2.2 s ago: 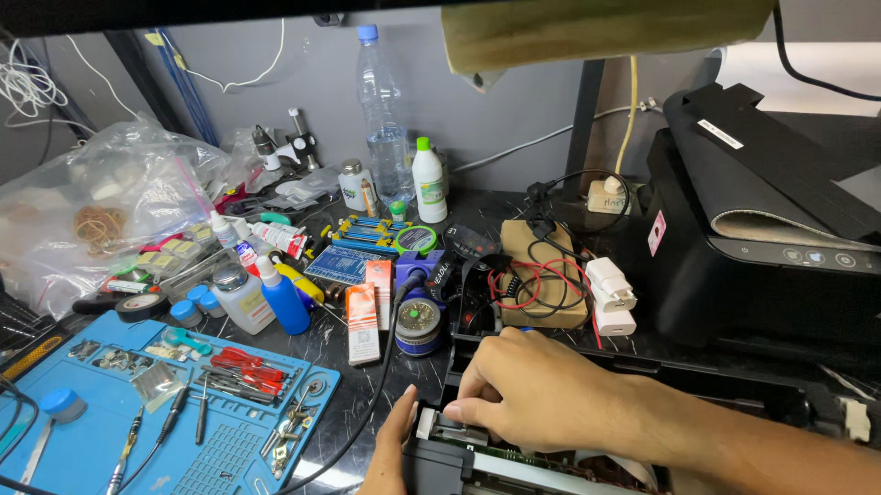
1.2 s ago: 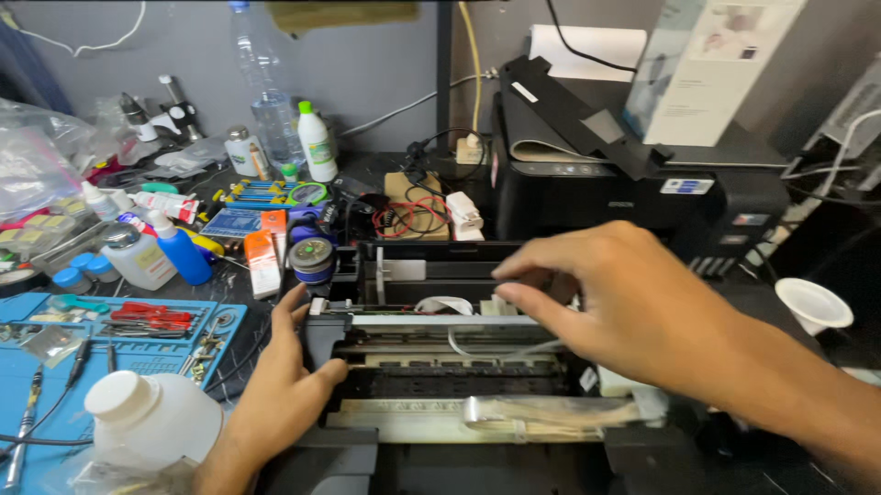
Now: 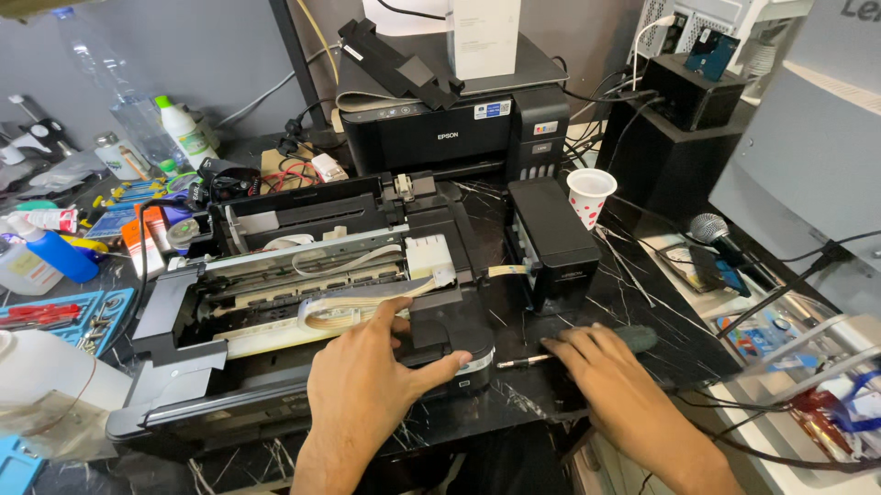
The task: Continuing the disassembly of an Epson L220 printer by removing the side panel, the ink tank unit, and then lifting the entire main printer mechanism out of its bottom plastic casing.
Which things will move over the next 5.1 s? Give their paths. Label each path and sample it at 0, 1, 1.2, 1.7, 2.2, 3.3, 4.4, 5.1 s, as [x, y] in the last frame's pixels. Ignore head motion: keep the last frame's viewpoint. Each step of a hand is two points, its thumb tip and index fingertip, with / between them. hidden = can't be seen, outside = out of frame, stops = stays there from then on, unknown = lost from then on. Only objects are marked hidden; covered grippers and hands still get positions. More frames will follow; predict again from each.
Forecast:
green-handled screwdriver: [585, 349] [412, 266] [361, 255] [340, 268] [344, 276] [341, 274] [399, 224] [514, 256]
left hand: [470, 364]/[409, 314] [393, 406]/[369, 363] [387, 415]/[347, 383] [386, 418]/[351, 387] [386, 417]/[349, 389] [376, 421]/[339, 394] [385, 420]/[343, 390] [429, 349]/[409, 320]
right hand: [604, 400]/[547, 351] [426, 285]/[438, 273] [374, 283]/[365, 276] [356, 298]/[355, 300] [360, 304]/[360, 305] [355, 307]/[362, 305] [404, 251]/[406, 255] [505, 283]/[520, 264]

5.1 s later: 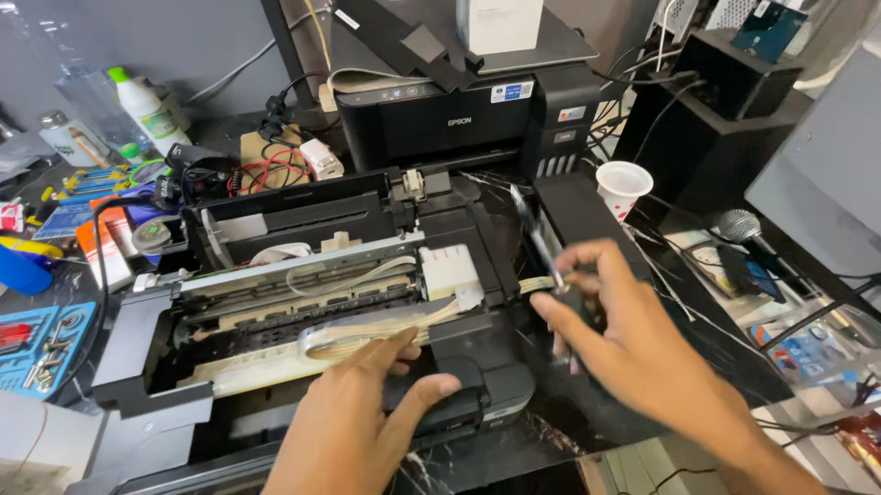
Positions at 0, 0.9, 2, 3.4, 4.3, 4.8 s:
green-handled screwdriver: [562, 286] [580, 362] [584, 387] stops
white print head carriage: [449, 272] [449, 272] [449, 272] [449, 272] [436, 272] [426, 276]
left hand: [458, 396]/[427, 352] [490, 411]/[403, 376] [436, 481]/[414, 405] [402, 277]/[428, 253] [412, 313]/[468, 273] [398, 302]/[461, 284]
right hand: [545, 313]/[559, 287] [539, 390]/[549, 359] [483, 379]/[464, 365] [455, 340]/[474, 297] [444, 356]/[466, 306] [444, 357]/[459, 305]

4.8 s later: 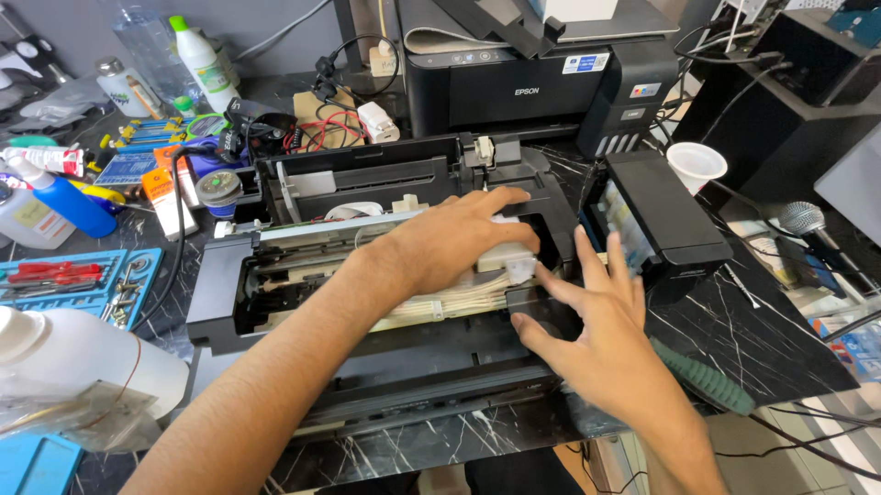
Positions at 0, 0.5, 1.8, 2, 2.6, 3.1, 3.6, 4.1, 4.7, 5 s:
green-handled screwdriver: [672, 360] [672, 360] hidden hidden hidden hidden hidden hidden [648, 355] [645, 354]
white print head carriage: [504, 247] [473, 249] [351, 272] [349, 295] [342, 269] stops
left hand: [465, 273]/[532, 259] [435, 250]/[454, 173] [340, 240]/[390, 211] [399, 248]/[403, 237] [515, 335]/[490, 341] [502, 403]/[492, 385] [508, 401]/[485, 392] [516, 421]/[488, 381] [552, 404]/[495, 349] [540, 407]/[495, 347]
right hand: [517, 329]/[529, 280] [493, 300]/[510, 263] [422, 288]/[425, 261] [560, 266]/[545, 236] [552, 309]/[532, 288] [546, 387]/[504, 359] [535, 388]/[505, 357] [600, 368]/[595, 326] [647, 379]/[647, 344] [644, 382]/[647, 345]

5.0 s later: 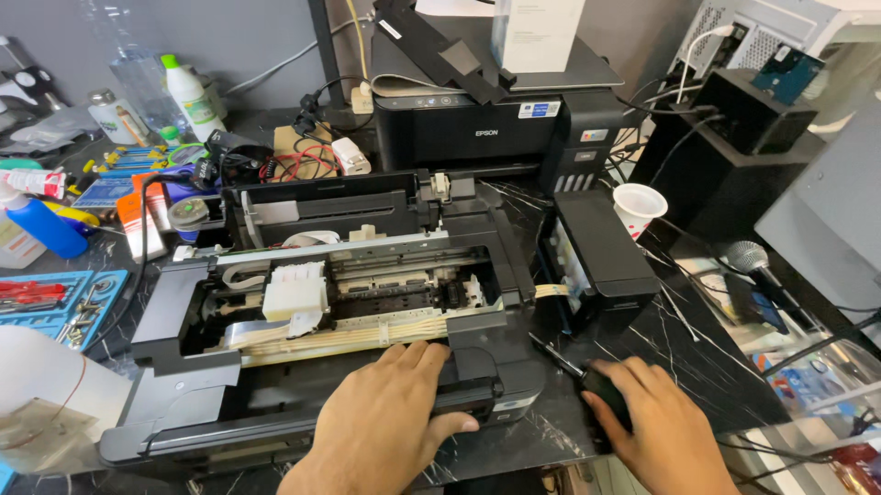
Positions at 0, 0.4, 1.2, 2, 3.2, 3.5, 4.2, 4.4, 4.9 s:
green-handled screwdriver: [592, 381] [588, 380] [574, 389] [578, 385] [591, 196] [582, 184] [549, 185] [551, 187] [550, 218]
black ink tank unit: [596, 257] [596, 257] [596, 257] [596, 257] [588, 269] [575, 256] [554, 258] [552, 260] [549, 268]
left hand: [478, 430]/[441, 370] [466, 408]/[439, 343] [498, 194]/[466, 206] [519, 186]/[465, 187] [487, 293]/[476, 260] [523, 297]/[485, 248] [522, 323]/[478, 248] [516, 327]/[476, 246] [515, 338]/[477, 258]
right hand: [590, 409]/[594, 372] [592, 417]/[603, 380] [566, 399]/[577, 380] [572, 401]/[592, 392] [552, 261]/[595, 243] [537, 255]/[578, 225] [512, 257]/[553, 228] [510, 261]/[554, 232] [511, 266]/[557, 260]

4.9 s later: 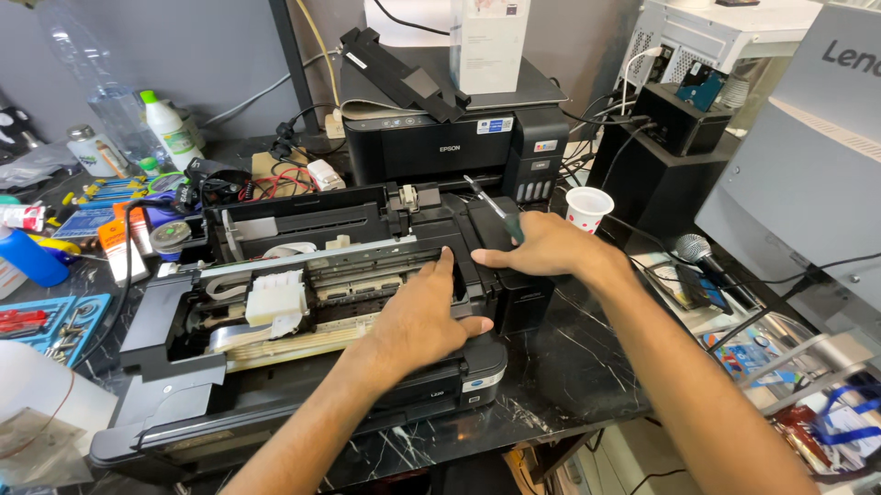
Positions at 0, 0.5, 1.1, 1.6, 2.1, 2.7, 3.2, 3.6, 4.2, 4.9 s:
opened black Epson printer body: [317, 319] [326, 317] [349, 337] [392, 331] [386, 327] [400, 319] [383, 322] [396, 309] [411, 333] [391, 321]
green-handled screwdriver: [508, 223] [419, 184] [487, 214] [552, 248] [547, 257] [566, 285] [562, 354] [564, 284] [512, 188] [541, 261]
black ink tank unit: [511, 268] [510, 272] [561, 329] [576, 389] [565, 381] [534, 423] [437, 480] [425, 484] outside outside
white print head carriage: [275, 298] [267, 303] [294, 311] [334, 284] [336, 291] [353, 280] [374, 273] [384, 259] [408, 278] [407, 263]
left hand: [482, 333]/[445, 263] [405, 382]/[363, 401] [339, 437]/[334, 467] [305, 401]/[311, 409] [398, 438]/[287, 436] [344, 432]/[258, 381] [272, 400]/[258, 334] [265, 411]/[244, 380] outside outside/[167, 481]
right hand: [475, 267]/[519, 261] [405, 230]/[447, 211] [483, 273]/[513, 243] [533, 295]/[578, 286] [532, 283]/[533, 289] [530, 330]/[549, 326] [499, 393]/[552, 404] [532, 284]/[524, 315] [512, 194]/[482, 197] [528, 238]/[510, 250]

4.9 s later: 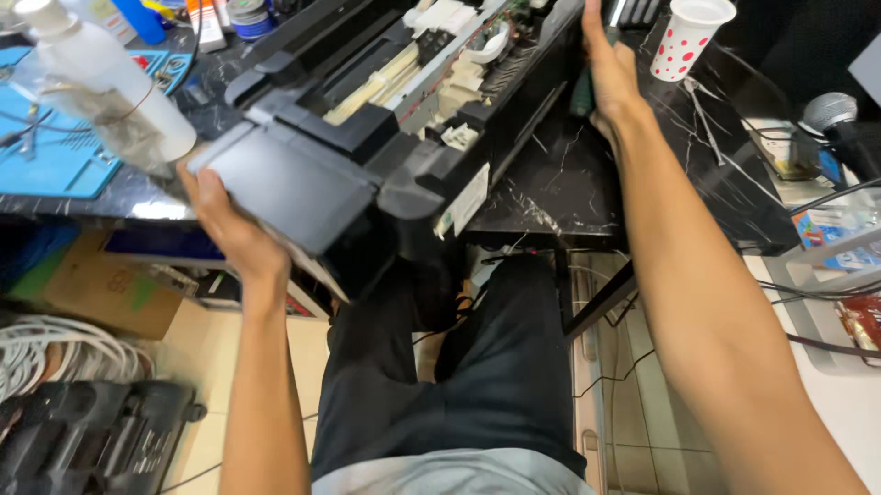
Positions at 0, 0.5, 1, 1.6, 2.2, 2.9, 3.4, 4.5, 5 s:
opened black Epson printer body: [420, 89] [413, 113] [411, 112] [399, 122] [419, 86] [407, 87] [393, 113] [405, 114] [413, 109]
green-handled screwdriver: [600, 48] [615, 58] [611, 58] [587, 109] [576, 103] [558, 95] [554, 67] [622, 180] [658, 110]
black ink tank unit: [296, 199] [268, 184] [270, 181] [276, 181] [264, 183] [296, 230] [396, 292] [462, 275] [573, 207]
white print head carriage: [443, 16] hidden hidden hidden [454, 7] [425, 14] [385, 31] [377, 34] [371, 40]
left hand: [200, 180]/[201, 143] [164, 144]/[161, 124] [157, 146]/[162, 123] [251, 67]/[255, 63] [294, 52]/[256, 37] [284, 63]/[296, 85] [245, 102]/[269, 131] [271, 94]/[281, 98] [314, 125]/[302, 140]
right hand: [589, 0]/[569, 38] [580, 20]/[584, 50] [577, 21]/[573, 51] [532, 113]/[572, 136] [527, 96]/[565, 136] [536, 94]/[532, 134] [544, 118]/[563, 113] [565, 253]/[594, 212] [629, 136]/[639, 154]

